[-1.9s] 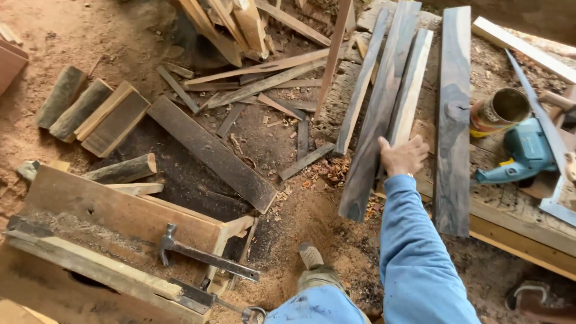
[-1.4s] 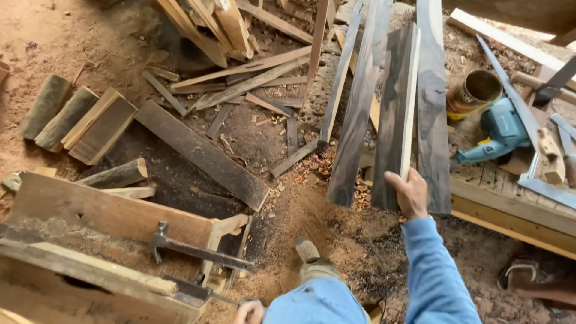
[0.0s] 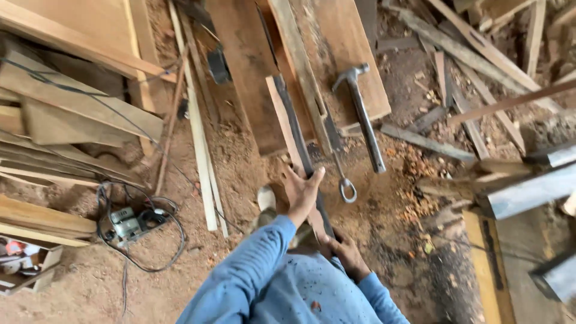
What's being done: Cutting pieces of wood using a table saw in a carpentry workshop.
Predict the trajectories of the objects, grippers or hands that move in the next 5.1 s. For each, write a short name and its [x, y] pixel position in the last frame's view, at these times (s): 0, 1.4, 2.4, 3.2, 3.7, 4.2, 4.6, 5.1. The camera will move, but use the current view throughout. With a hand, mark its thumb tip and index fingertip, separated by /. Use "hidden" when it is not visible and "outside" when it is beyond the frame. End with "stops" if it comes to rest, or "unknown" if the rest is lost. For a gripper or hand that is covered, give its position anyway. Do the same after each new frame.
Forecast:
two-tone wooden board with dark and pale grain: [301, 167] [311, 138] [307, 127] [301, 119] [300, 115] [298, 109] [296, 105] [293, 97]
left hand: [323, 170]/[288, 165] [305, 127]/[301, 132] [302, 119]/[300, 123] [299, 111]/[297, 116] [295, 107]/[295, 110] [294, 101]/[293, 105] [290, 101]/[291, 102] [289, 92]/[289, 95]
right hand: [324, 241]/[323, 228] [346, 204]/[337, 179] [340, 203]/[332, 169] [339, 196]/[326, 160] [338, 188]/[322, 154] [339, 180]/[321, 150] [338, 173]/[318, 146] [335, 169]/[316, 138]

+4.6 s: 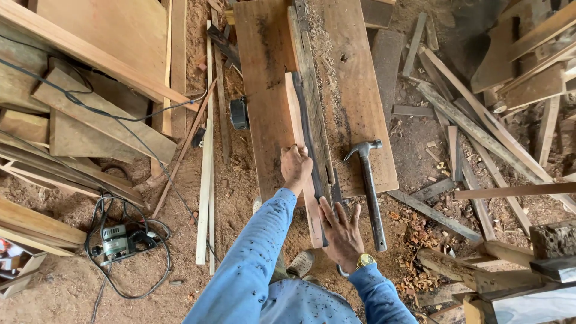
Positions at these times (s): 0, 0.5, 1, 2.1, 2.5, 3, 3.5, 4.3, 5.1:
two-tone wooden board with dark and pale grain: [306, 157] [305, 149] [304, 143] [300, 134] [301, 130] [299, 122] [296, 113] [295, 102] [295, 90]
left hand: [301, 152]/[302, 152] [302, 142]/[301, 145] [309, 170]/[299, 164] [308, 174]/[304, 173] [309, 170]/[306, 168] [307, 162]/[304, 161] [305, 154]/[300, 153] [304, 146]/[299, 145] [306, 135]/[300, 134]
right hand: [336, 235]/[321, 205] [333, 231]/[320, 195] [337, 216]/[319, 188] [327, 216]/[318, 180] [325, 215]/[317, 176] [327, 202]/[315, 168] [320, 200]/[313, 159] [321, 191]/[312, 149] [321, 174]/[312, 136]

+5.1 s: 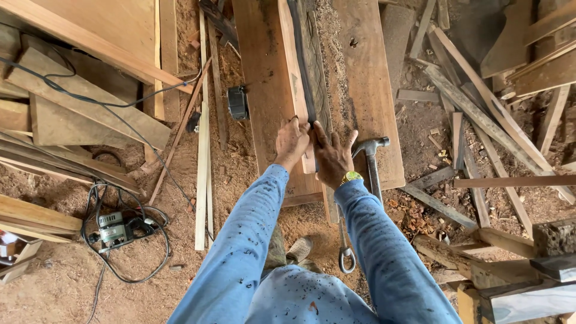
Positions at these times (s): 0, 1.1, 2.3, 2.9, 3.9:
left hand: [307, 127]/[301, 125] [308, 157]/[296, 136] [302, 141]/[294, 124] [303, 136]/[293, 118] [268, 170]/[263, 178]
right hand: [323, 170]/[314, 129] [319, 157]/[313, 114] [317, 150]/[313, 112] [318, 142]/[312, 105] [316, 135]/[312, 97]

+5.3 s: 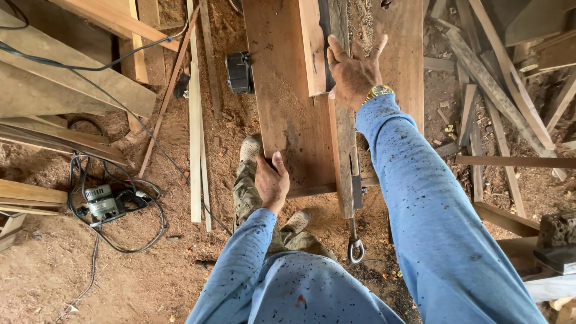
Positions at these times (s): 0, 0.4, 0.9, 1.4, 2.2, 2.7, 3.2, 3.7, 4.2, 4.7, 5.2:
two-tone wooden board with dark and pale grain: [313, 32] [313, 28] [313, 22] [310, 14] outside outside outside [318, 204] [309, 200] [335, 208] [339, 202]
left hand: [276, 153]/[268, 160] [276, 152]/[268, 159] [276, 151]/[268, 157] [276, 150]/[268, 158] [273, 157]/[265, 162] [275, 156]/[266, 160] [281, 150]/[262, 147] [261, 184]/[241, 167] [329, 220]/[305, 212] [341, 221]/[317, 203] [336, 205]/[322, 186]
right hand: [330, 98]/[331, 48] [332, 92]/[331, 43] [331, 84]/[330, 34] [330, 73]/[326, 24] [321, 22]/outside outside outside [487, 215]/[419, 185] [305, 297]/[329, 263] [335, 297]/[337, 266] [352, 290]/[361, 264]

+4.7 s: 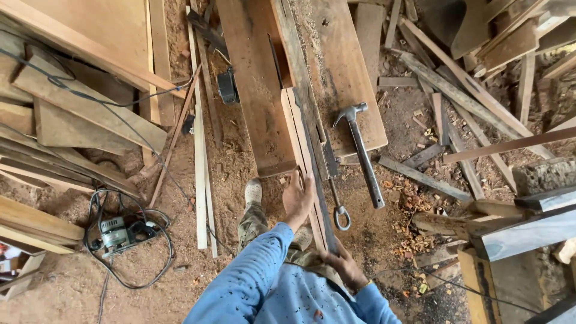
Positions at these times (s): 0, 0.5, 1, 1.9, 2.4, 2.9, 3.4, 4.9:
two-tone wooden board with dark and pale grain: [309, 171] [311, 167] [310, 161] [306, 146] [305, 139] [302, 131] [300, 125] [293, 103]
left hand: [312, 175]/[293, 169] [308, 167]/[296, 158] [304, 158]/[300, 160] [302, 143]/[298, 146] [301, 137]/[298, 142] [299, 129]/[293, 129] [298, 122]/[295, 127] [301, 149]/[294, 141]
right hand: [324, 254]/[326, 235] [341, 250]/[343, 221] [335, 238]/[328, 203] [339, 223]/[324, 187] [341, 218]/[323, 180] [335, 211]/[320, 172] [338, 197]/[319, 164] [325, 168]/[314, 150]

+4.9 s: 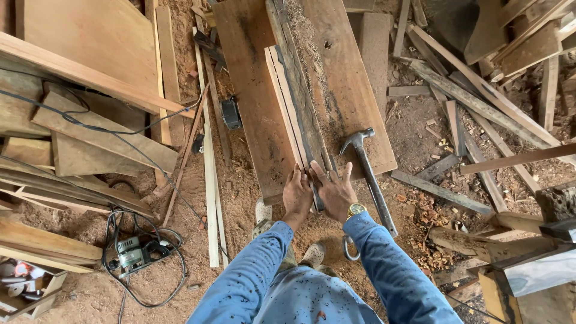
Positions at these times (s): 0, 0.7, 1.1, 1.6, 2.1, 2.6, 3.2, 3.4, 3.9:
two-tone wooden board with dark and pale grain: [293, 126] [291, 115] [287, 107] [279, 93] [276, 84] [273, 81] [275, 86] [273, 83] [272, 80]
left hand: [303, 174]/[295, 165] [302, 162]/[294, 152] [297, 155]/[291, 146] [269, 176]/[260, 180] [267, 176]/[263, 180] [269, 176]/[265, 181] [270, 178]/[265, 182] stops
right hand: [328, 194]/[316, 175] [323, 202]/[313, 161] [322, 192]/[314, 158] [317, 179]/[301, 133] [312, 169]/[296, 122] [310, 159]/[294, 111] [308, 151]/[292, 104] [306, 147]/[290, 99] [302, 138]/[285, 90]

